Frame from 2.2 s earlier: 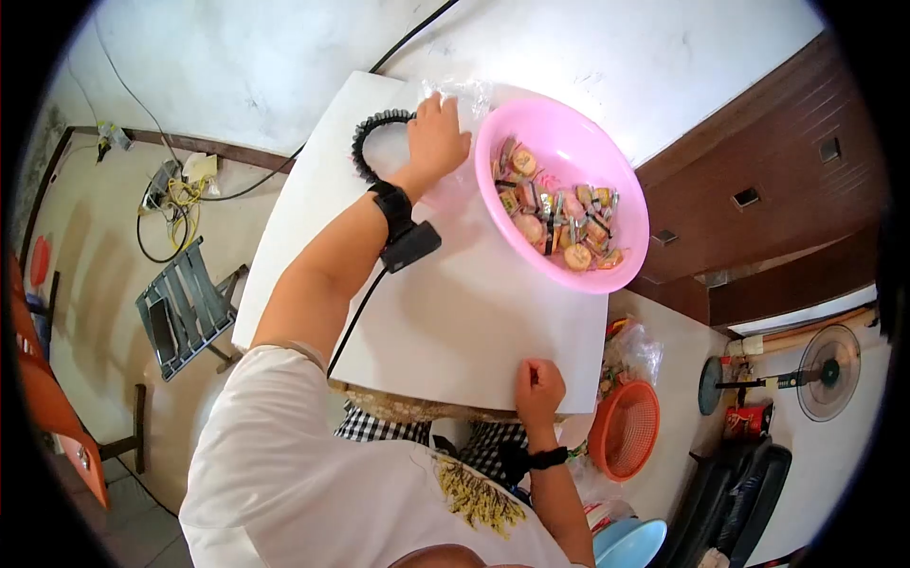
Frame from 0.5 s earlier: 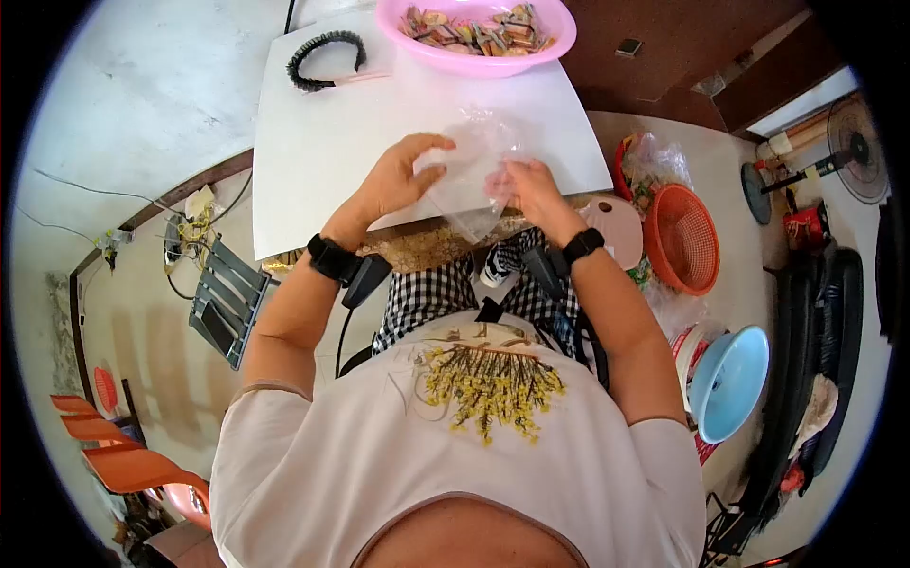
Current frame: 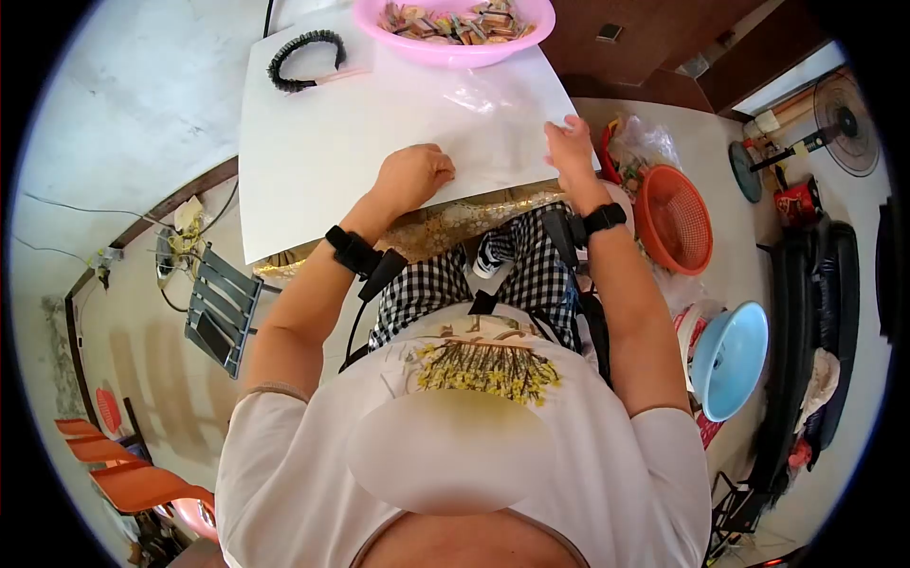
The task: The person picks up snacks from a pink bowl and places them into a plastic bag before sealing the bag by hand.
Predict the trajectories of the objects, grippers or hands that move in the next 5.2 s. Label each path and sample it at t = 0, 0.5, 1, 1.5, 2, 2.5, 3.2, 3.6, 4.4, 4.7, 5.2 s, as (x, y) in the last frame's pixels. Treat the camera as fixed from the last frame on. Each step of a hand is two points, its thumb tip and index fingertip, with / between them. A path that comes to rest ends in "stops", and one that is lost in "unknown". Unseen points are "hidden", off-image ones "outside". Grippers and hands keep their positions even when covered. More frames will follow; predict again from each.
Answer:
wrapped tan cake: hidden hidden hidden hidden hidden hidden hidden hidden (398, 68) (447, 171) (443, 150)
left hand: (448, 178)/(446, 177) (474, 182)/(464, 175) (471, 177)/(465, 170) (475, 190)/(478, 178) (482, 200)/(487, 187) (488, 193)/(493, 176) (480, 199)/(484, 183) (420, 23)/(418, 18) (396, 80)/(399, 58) (429, 192)/(441, 175) (428, 163)/(434, 152)
right hand: (548, 123)/(560, 121) (492, 181)/(504, 185) (493, 191)/(500, 193) (496, 175)/(503, 176) (504, 163)/(509, 164) (508, 178)/(507, 163) (496, 164)/(492, 156) (496, 163)/(495, 157) (494, 158)/(500, 162) (478, 158)/(482, 161) (459, 186)/(464, 188)

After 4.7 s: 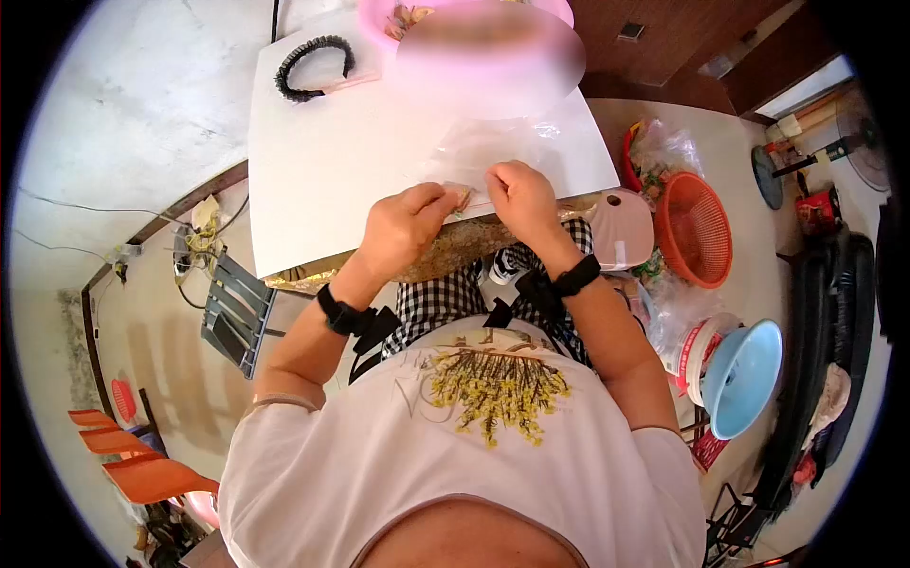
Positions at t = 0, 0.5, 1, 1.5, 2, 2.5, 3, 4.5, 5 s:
clear plastic zip bag: (495, 153) (499, 158) (481, 150) (467, 144) (469, 144) (465, 143) (468, 146) (496, 128) (503, 129)
wrapped tan cake: (456, 196) (455, 167) (490, 97) stops
wrapped pink-orange cake: hidden hidden hidden (451, 45) (453, 52) (407, 169) (435, 176) (527, 111) (527, 111)
left hand: (438, 215)/(450, 199) (439, 181)/(445, 169) (446, 192)/(442, 183) (433, 37)/(433, 31) (439, 50)/(442, 44) (418, 173)/(416, 160) (440, 201)/(444, 189) (506, 179)/(507, 167) (470, 30)/(465, 32)
right hand: (490, 177)/(495, 179) (470, 208)/(476, 209) (494, 193)/(495, 191) (496, 187)/(493, 184) (496, 185)/(496, 184) (486, 180)/(497, 183) (476, 185)/(478, 175) (517, 191)/(513, 177) (515, 178)/(514, 170)

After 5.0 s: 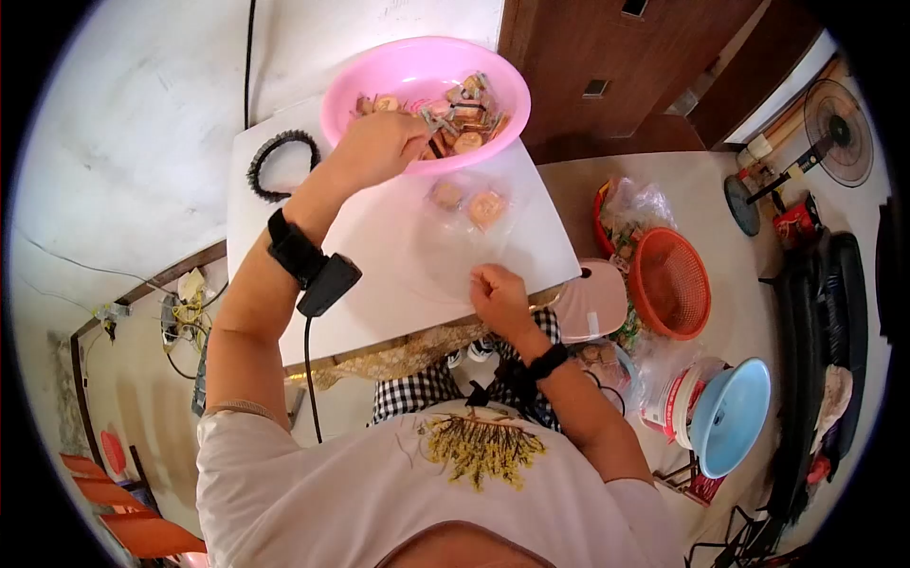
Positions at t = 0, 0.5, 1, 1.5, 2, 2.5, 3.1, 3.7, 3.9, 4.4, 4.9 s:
clear plastic zip bag: (462, 234) (467, 233) (449, 236) (450, 249) (471, 236) (472, 237) (467, 237) (460, 234) (462, 236) (463, 234) (457, 246)
wrapped yellow square cake: hidden (477, 81) (419, 160) (433, 289) (510, 221) stops
wrapped yellow square cake: hidden hidden hidden hidden hidden hidden hidden hidden hidden (403, 147) (424, 293)
left hand: (421, 143)/(417, 143) (464, 121)/(470, 105) (405, 162)/(405, 159) (423, 278)/(428, 276) (491, 242)/(495, 236) (477, 283)/(487, 258) (469, 293)/(488, 270) (425, 123)/(420, 125) (450, 122)/(442, 122) (392, 157)/(396, 159) (413, 290)/(423, 289)
right hand: (476, 283)/(475, 275) (475, 287)/(475, 284) (472, 282)/(474, 279) (457, 288)/(458, 282) (464, 294)/(465, 285) (482, 298)/(485, 296) (475, 300)/(475, 295) (461, 281)/(458, 276) (462, 283)/(459, 280) (454, 283)/(460, 282) (452, 290)/(456, 287)

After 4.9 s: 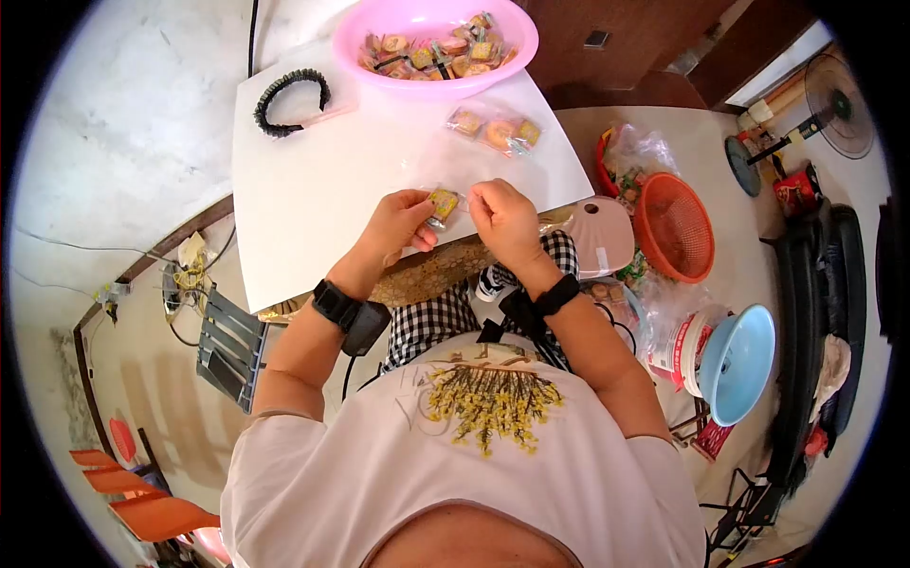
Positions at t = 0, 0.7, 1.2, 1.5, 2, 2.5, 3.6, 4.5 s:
clear plastic zip bag: (476, 153) (482, 151) (480, 152) (475, 158) (479, 157) (468, 174) (472, 169) (467, 167)
wrapped yellow square cake: (442, 206) (463, 199) (479, 144) (480, 143) stops
wrapped pale round cake: hidden hidden hidden hidden hidden hidden (480, 29) (445, 193)
left hand: (431, 202)/(439, 204) (451, 195)/(444, 155) (480, 152)/(485, 154) (474, 173)/(480, 158) (487, 177)/(502, 137) (458, 263)/(475, 243) (460, 43)/(465, 30) (444, 195)/(447, 189)
right hand: (472, 197)/(476, 194) (482, 193)/(485, 190) (467, 206)/(470, 199) (461, 221)/(464, 215) (467, 227)/(470, 221) (477, 219)/(478, 211) (475, 198)/(479, 197) (450, 225)/(453, 221)

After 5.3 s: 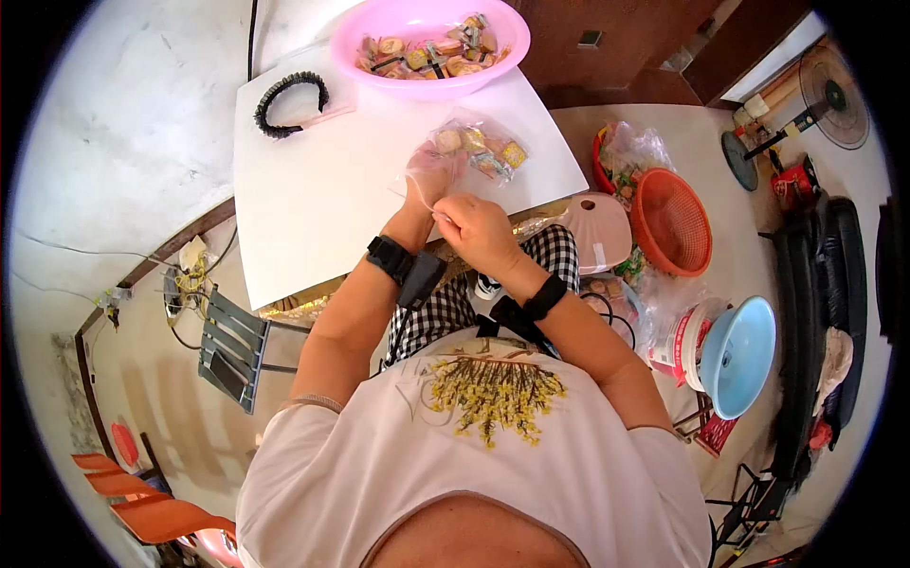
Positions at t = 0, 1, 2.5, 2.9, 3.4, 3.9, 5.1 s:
clear plastic zip bag: (459, 159) (467, 159) (469, 158) (467, 156) (476, 156) (479, 160) (471, 158)
wrapped golden cake: hidden hidden hidden hidden (380, 77) (444, 196) (453, 140)
left hand: (460, 148)/(461, 148) (469, 171)/(479, 144) (399, 62)/(405, 59) (394, 80)/(402, 76) (373, 73)/(370, 77) (434, 194)/(433, 204) (461, 193)/(461, 169)
right hand: (439, 216)/(444, 213) (445, 219)/(450, 215) (464, 194)/(467, 191) (465, 199)/(468, 195) (469, 195)/(473, 195) (463, 210)/(468, 207) (472, 223)/(473, 221)

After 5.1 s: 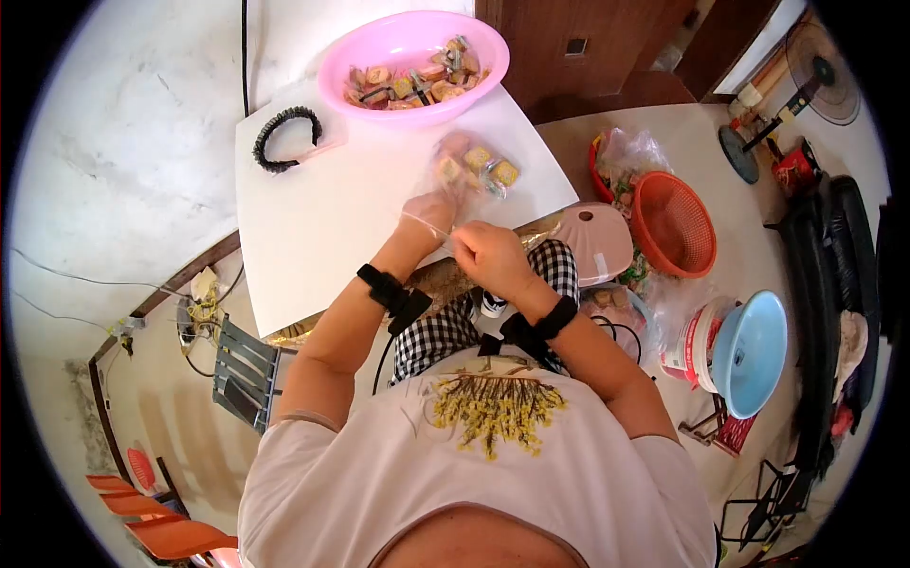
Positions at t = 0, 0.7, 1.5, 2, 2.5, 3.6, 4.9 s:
wrapped cake with green label: hidden hidden (383, 103) (422, 242) (460, 182) (474, 187) (474, 187)
left hand: (452, 216)/(451, 192) (379, 117)/(385, 116) (370, 106)/(373, 106) (412, 240)/(415, 246) (454, 196)/(460, 197) (365, 118)/(369, 115) (406, 238)/(409, 244)
right hand: (460, 245)/(461, 243) (454, 218)/(453, 214) (456, 221)/(458, 217) (449, 229)/(454, 226) (443, 244)/(447, 242) (452, 225)/(451, 220) (449, 230)/(452, 227)

